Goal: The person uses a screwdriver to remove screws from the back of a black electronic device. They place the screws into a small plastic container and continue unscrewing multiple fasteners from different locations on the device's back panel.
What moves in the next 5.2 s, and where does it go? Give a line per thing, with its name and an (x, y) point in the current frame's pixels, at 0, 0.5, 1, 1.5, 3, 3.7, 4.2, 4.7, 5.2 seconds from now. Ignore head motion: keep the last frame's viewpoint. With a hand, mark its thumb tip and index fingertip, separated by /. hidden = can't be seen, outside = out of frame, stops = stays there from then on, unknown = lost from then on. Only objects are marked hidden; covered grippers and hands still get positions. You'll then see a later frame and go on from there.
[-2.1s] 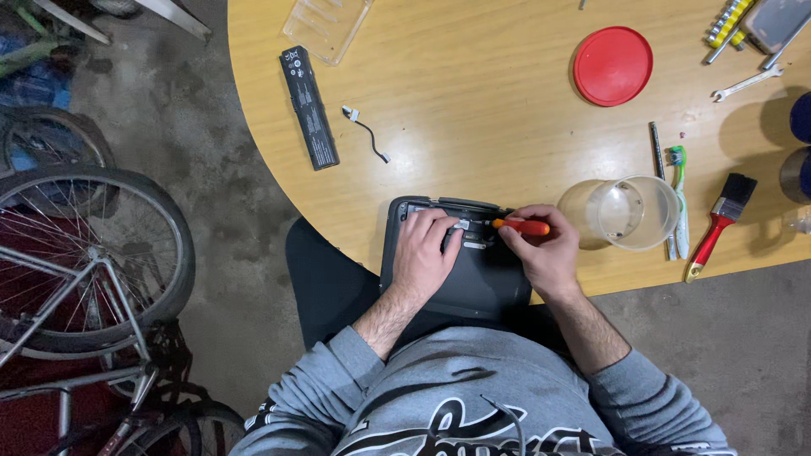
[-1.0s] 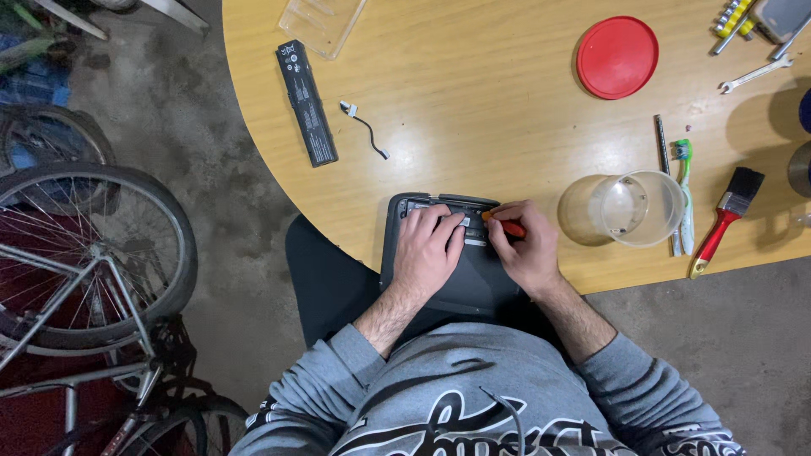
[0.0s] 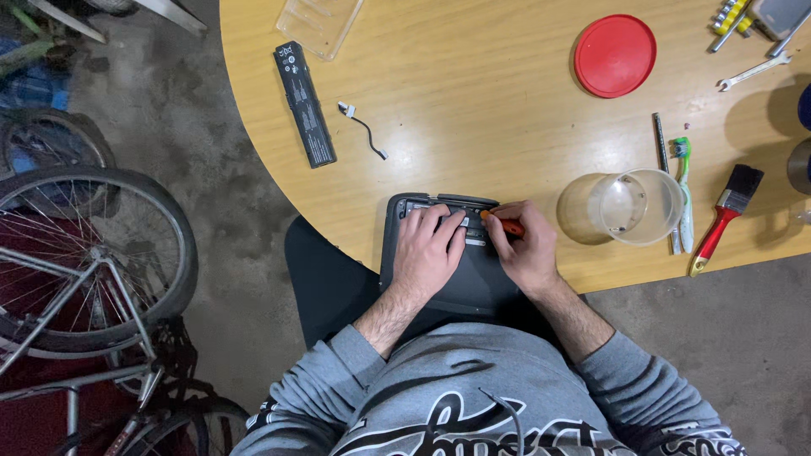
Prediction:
orange and red screwdriver: (499, 222) (498, 222) (474, 214) stops
right hand: (489, 219)/(494, 217) (488, 218)/(495, 216) (475, 221)/(487, 220) (493, 219)/(505, 224) (472, 219)/(488, 213) (485, 217)/(485, 219) (485, 222)/(478, 209) (478, 220)/(485, 220) (480, 222)/(486, 220)

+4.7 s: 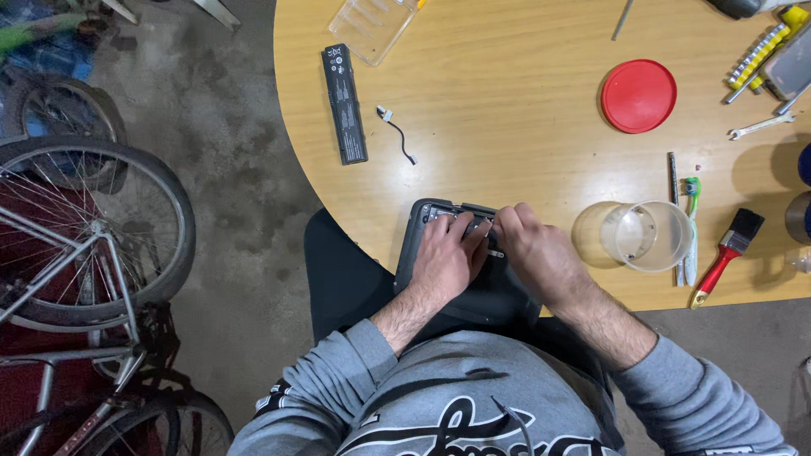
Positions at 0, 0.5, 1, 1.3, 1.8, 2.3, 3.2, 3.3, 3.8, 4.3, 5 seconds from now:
orange and red screwdriver: (497, 225) (498, 225) (499, 225) (502, 226) (495, 226) (496, 227) (496, 228) (501, 225) (501, 226) (500, 223) (529, 249)
right hand: (499, 231)/(506, 232) (500, 233)/(506, 232) (506, 234)/(515, 233) (505, 230)/(520, 228) (497, 234)/(506, 232) (501, 230)/(504, 225) (498, 224)/(520, 230) (502, 228)/(521, 230) (506, 227)/(525, 235) (506, 222)/(523, 235) (545, 247)/(558, 267)

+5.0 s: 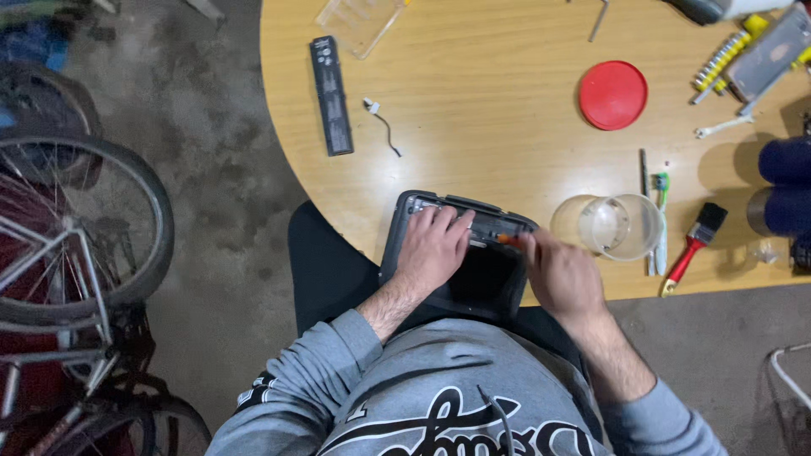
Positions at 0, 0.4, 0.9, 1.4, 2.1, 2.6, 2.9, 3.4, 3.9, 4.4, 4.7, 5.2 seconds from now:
orange and red screwdriver: (509, 239) (529, 294) (594, 300) (666, 281) (653, 254) (641, 250) (657, 256) (661, 259) (565, 244) (528, 233) stops
left hand: (467, 233)/(472, 215) (467, 232)/(473, 213) (463, 231)/(470, 212) (489, 245)/(497, 234) (531, 247)/(530, 241) (532, 245)/(530, 241) (532, 246)/(530, 241) (540, 241)/(540, 234) (517, 245)/(523, 216) (487, 228)/(491, 224) (474, 222)/(477, 218) (482, 229)/(485, 225)
right hand: (524, 236)/(537, 257) (536, 295)/(533, 295) (590, 305)/(594, 293) (681, 281)/(666, 272) (654, 254)/(650, 250) (633, 246)/(634, 242) (674, 252)/(661, 253) (692, 259)/(673, 254) (584, 243)/(578, 235) (542, 229)/(536, 222) stops

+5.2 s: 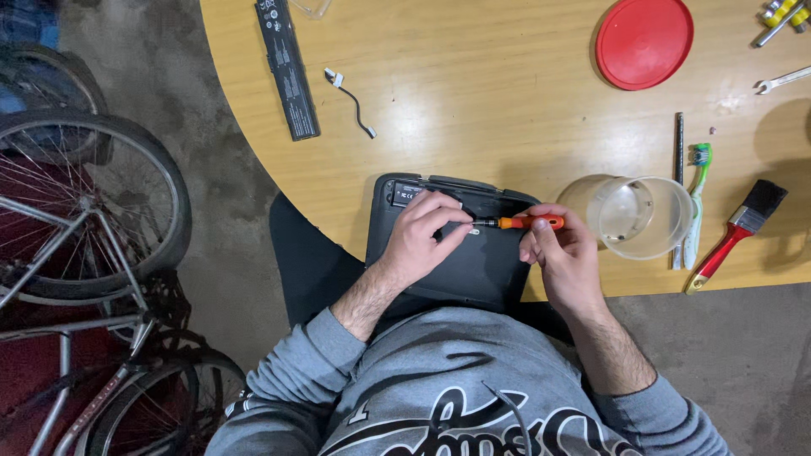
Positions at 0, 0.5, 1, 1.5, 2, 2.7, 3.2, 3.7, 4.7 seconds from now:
orange and red screwdriver: (521, 222) (521, 221) (520, 221) (545, 222) (527, 224) (518, 213) (510, 209) stops
left hand: (469, 223)/(471, 219) (473, 224)/(474, 216) (471, 222)/(471, 220) (487, 235)/(487, 219) (490, 233)/(490, 206) (495, 234)/(495, 201) stops
right hand: (538, 220)/(532, 212) (538, 219)/(532, 210) (538, 219)/(531, 212) (553, 223)/(552, 216) (521, 227)/(525, 221) (513, 222)/(519, 215) (512, 219)/(531, 230) (508, 223)/(528, 214) (508, 226)/(529, 212)

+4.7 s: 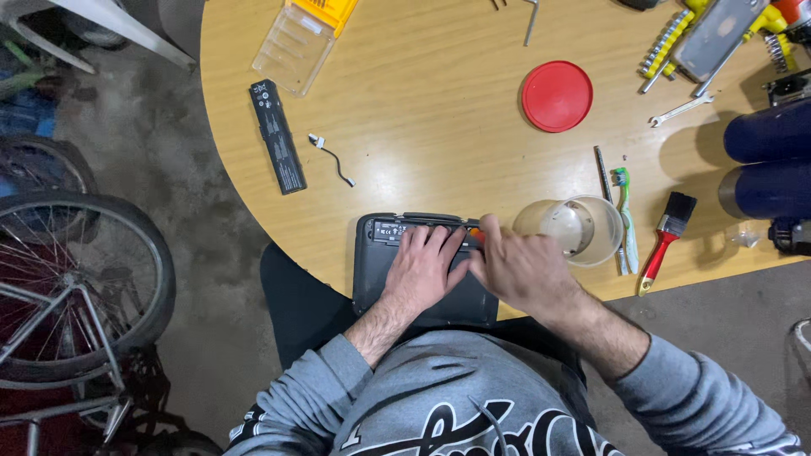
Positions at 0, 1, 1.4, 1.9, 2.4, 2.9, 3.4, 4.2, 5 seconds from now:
orange and red screwdriver: (478, 234) (477, 232) (478, 235) (485, 238) (462, 242) (459, 242) (452, 253) stops
left hand: (467, 263)/(462, 232) (443, 254)/(432, 242) (414, 248)/(389, 212) (416, 277)/(385, 223) (417, 270)/(406, 244) (415, 262)/(403, 239) (418, 260)/(414, 246) (411, 257)/(408, 255) (413, 257)/(409, 255)
right hand: (475, 250)/(492, 237) (476, 230)/(499, 242) (470, 236)/(495, 236) (487, 242)/(495, 235) (455, 241)/(455, 232) (454, 243)/(453, 235) (451, 256)/(450, 251) (451, 257)/(448, 255) (454, 252)/(449, 248)

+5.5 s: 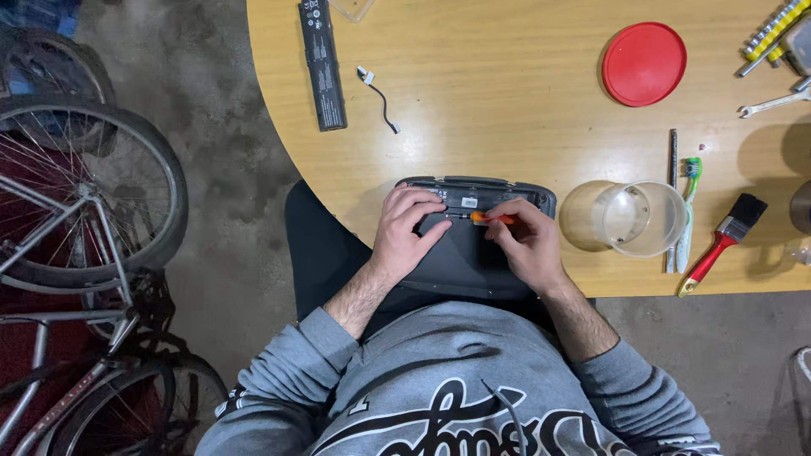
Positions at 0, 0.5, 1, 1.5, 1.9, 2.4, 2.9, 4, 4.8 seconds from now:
orange and red screwdriver: (488, 218) (471, 197) (469, 193) (467, 194) (477, 199) (475, 201) (476, 200) (470, 193) (469, 194)
left hand: (450, 221)/(445, 210) (440, 214)/(431, 199) (439, 215)/(435, 197) (439, 215)/(434, 196) (436, 204)/(436, 185) (439, 204)/(438, 199) (439, 204)/(437, 202) (438, 206)/(435, 196) (438, 206)/(439, 195)
right hand: (493, 219)/(488, 214) (472, 203)/(465, 196) (470, 203)/(463, 193) (470, 199)/(462, 192) (478, 201)/(473, 198) (480, 201)/(474, 195) (479, 203)/(474, 197) (472, 198)/(467, 189) (472, 201)/(465, 193)

